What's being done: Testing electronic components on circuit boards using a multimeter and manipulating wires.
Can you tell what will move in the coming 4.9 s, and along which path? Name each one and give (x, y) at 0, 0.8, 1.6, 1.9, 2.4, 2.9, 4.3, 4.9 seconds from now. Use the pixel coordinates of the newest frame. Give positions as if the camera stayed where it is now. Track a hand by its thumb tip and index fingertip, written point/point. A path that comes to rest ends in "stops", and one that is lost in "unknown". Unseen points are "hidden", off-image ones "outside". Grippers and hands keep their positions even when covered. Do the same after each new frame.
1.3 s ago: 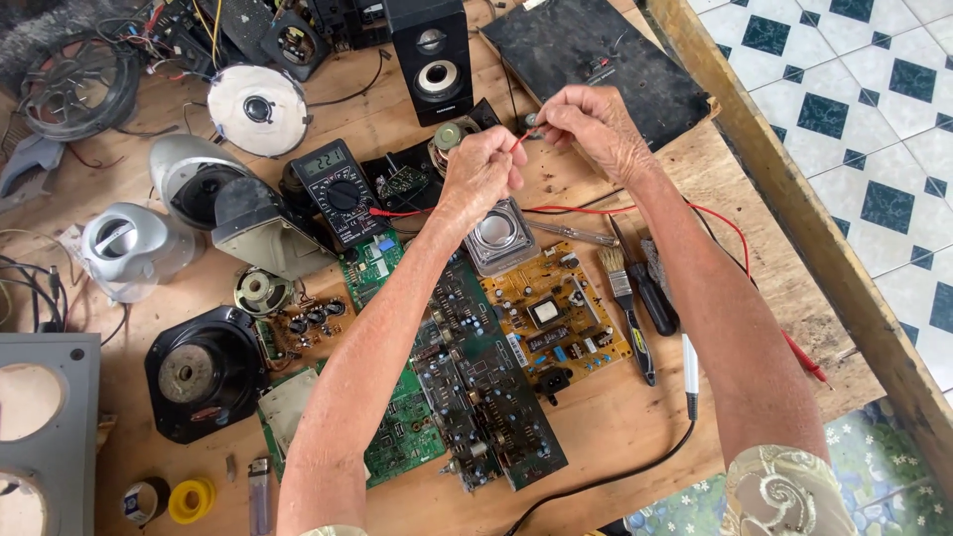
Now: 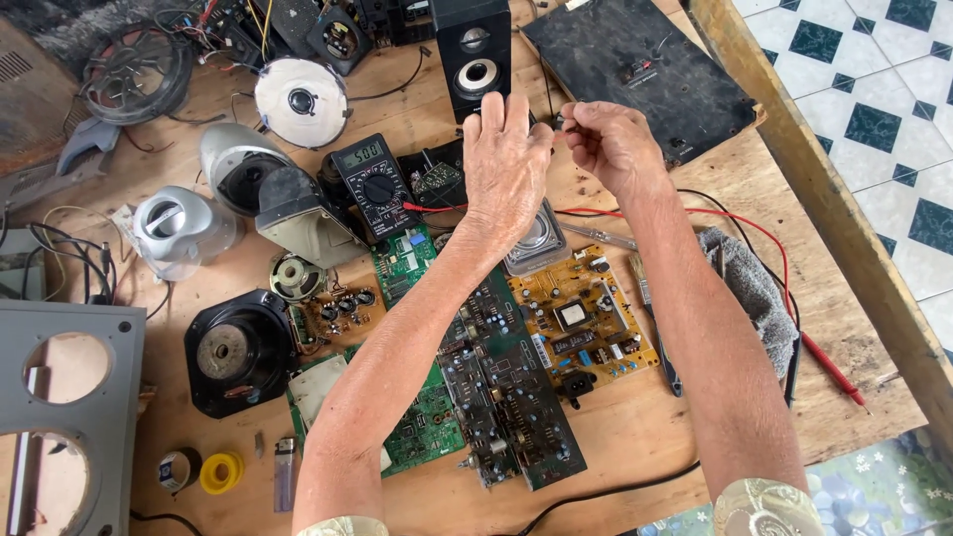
short red wire with a small dark connector: hidden (540, 64) (556, 88) (548, 81) (541, 74) (484, 158) (166, 115) (210, 103)
short black wire: hidden hidden hidden hidden (586, 27) (503, 96) (378, 250) (366, 272)
left hand: (528, 137)/(529, 150) (562, 95)/(579, 91) (552, 121)/(548, 83) (542, 102)/(552, 110) (533, 103)/(545, 116) (478, 192)/(493, 196) (201, 147)/(220, 144) (225, 130)/(255, 140)
right hand: (575, 106)/(562, 111) (566, 117)/(563, 126) (568, 122)/(560, 124) (567, 101)/(555, 101) (600, 20)/(571, 38) (511, 101)/(490, 125) (402, 269)/(377, 283) (383, 288)/(368, 310)

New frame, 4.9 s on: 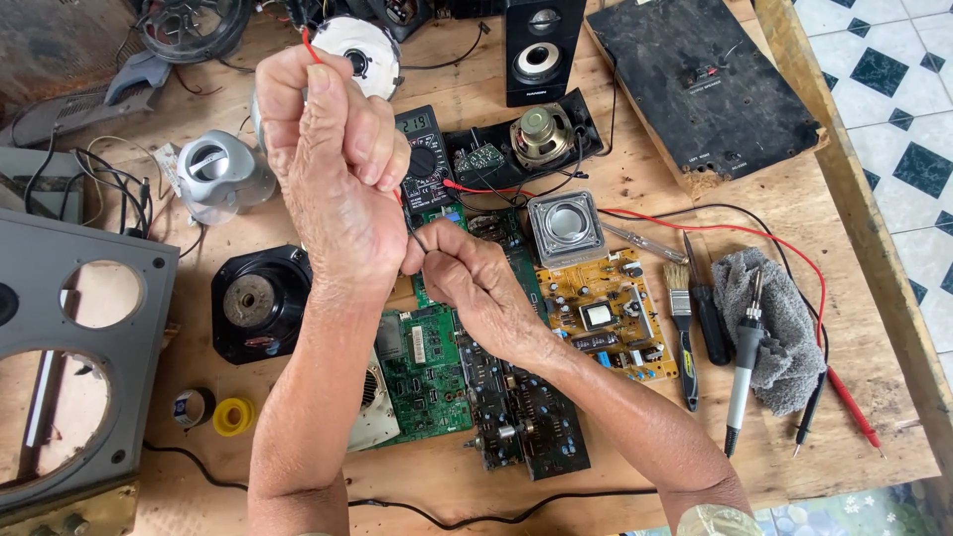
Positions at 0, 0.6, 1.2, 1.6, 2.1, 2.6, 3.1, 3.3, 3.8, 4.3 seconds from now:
short red wire with a small dark connector: (310, 45) (283, 65) (262, 81) (412, 216) (370, 255) (359, 257) (369, 248) (365, 251) (343, 248) (278, 260)
short black wire: (417, 240) hidden hidden (423, 269) (410, 282) (396, 282) (400, 272) (403, 278) (408, 292) (444, 252)
left hand: (321, 74)/(344, 88) outside/(174, 27) (291, 127)/(293, 130) (411, 243)/(426, 235) (397, 280)/(399, 273) (386, 287)/(385, 267) (390, 275)/(392, 256) (387, 275)/(390, 257) (387, 273)/(365, 241) (299, 287)/(313, 288)
right hand: (431, 257)/(413, 277) (401, 295)/(379, 304) (427, 263)/(409, 285) (427, 278)/(411, 301) (420, 296)/(409, 322) (409, 300)/(402, 333) (411, 292)/(405, 326) (414, 294)/(406, 321) (422, 306)/(406, 321) (451, 294)/(437, 310)

